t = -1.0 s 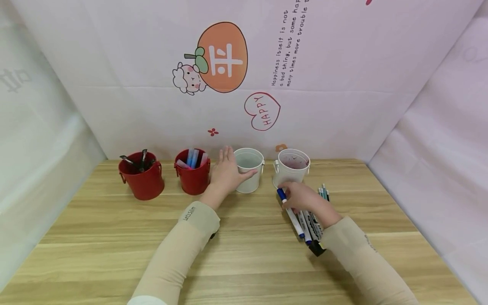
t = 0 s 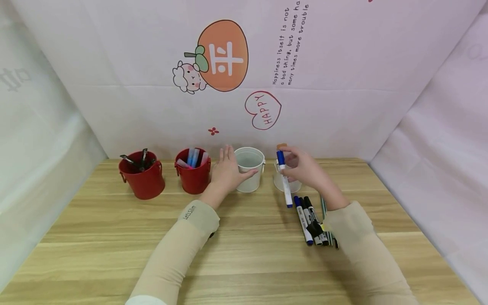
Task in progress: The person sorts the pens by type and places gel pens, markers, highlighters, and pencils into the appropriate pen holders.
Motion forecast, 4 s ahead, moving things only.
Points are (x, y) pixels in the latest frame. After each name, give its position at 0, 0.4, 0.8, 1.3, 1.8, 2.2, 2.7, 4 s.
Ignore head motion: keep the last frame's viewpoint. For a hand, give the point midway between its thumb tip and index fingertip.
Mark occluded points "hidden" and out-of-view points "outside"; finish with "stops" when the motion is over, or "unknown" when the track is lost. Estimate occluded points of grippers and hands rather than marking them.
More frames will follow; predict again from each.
white marker with blue cap: (285, 179) (273, 157) (266, 142) (256, 152) (245, 162) stops
right hand: (284, 160) (280, 139) (279, 127) (266, 137) (256, 142) (258, 145) (265, 144) (284, 171)

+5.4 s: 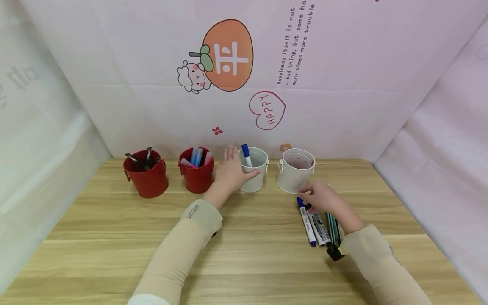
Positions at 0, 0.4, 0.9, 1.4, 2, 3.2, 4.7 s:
white marker with blue cap: (307, 222) (304, 221) (302, 221) (302, 221) (302, 216) (298, 182) (276, 142)
right hand: (303, 195) (300, 199) (296, 204) (295, 205) (294, 198) (296, 162) (294, 128)

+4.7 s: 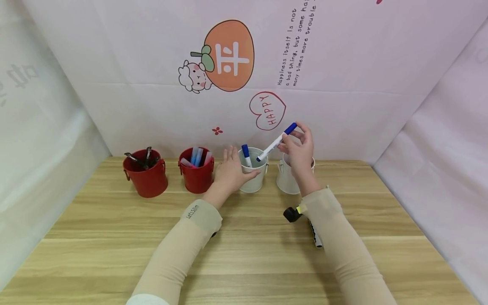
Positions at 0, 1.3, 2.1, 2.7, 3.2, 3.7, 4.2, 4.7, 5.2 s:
white marker with blue cap: (277, 142) (246, 163) stops
right hand: (294, 128) (270, 144) (283, 147) (294, 159) (303, 177) (313, 188) (317, 195) (317, 202) (314, 203)

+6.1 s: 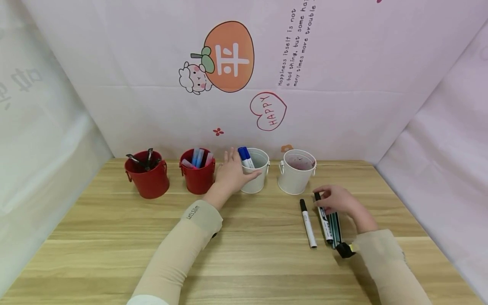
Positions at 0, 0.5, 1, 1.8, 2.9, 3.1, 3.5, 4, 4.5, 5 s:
white marker with black cap and black end: (323, 218) (328, 208) (329, 200) (315, 182) (278, 155) (275, 150) (272, 145) (265, 153) (262, 159) (254, 161)
right hand: (319, 199) (323, 188) (324, 177) (311, 159) (286, 133) (287, 130) (288, 127) (275, 134) (267, 140) (272, 145)

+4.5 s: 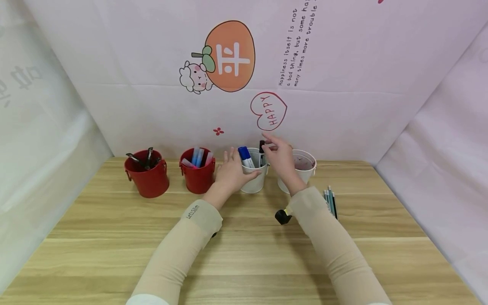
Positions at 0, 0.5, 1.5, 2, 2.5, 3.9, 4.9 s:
right hand: (268, 140) (272, 145) (295, 154) (310, 163) (319, 179) (314, 210) (318, 205)

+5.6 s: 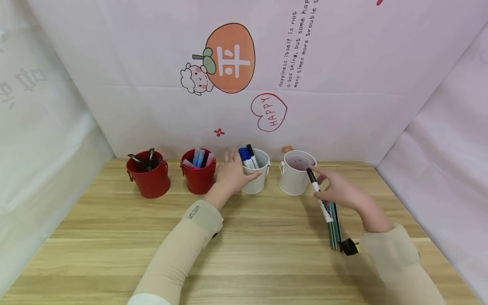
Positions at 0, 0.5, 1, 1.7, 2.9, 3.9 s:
white marker with black cap: (319, 196) (300, 166) (278, 145) (264, 143) (257, 158) (257, 158)
right hand: (316, 181) (302, 151) (285, 131) (272, 133) (266, 153) (280, 151)

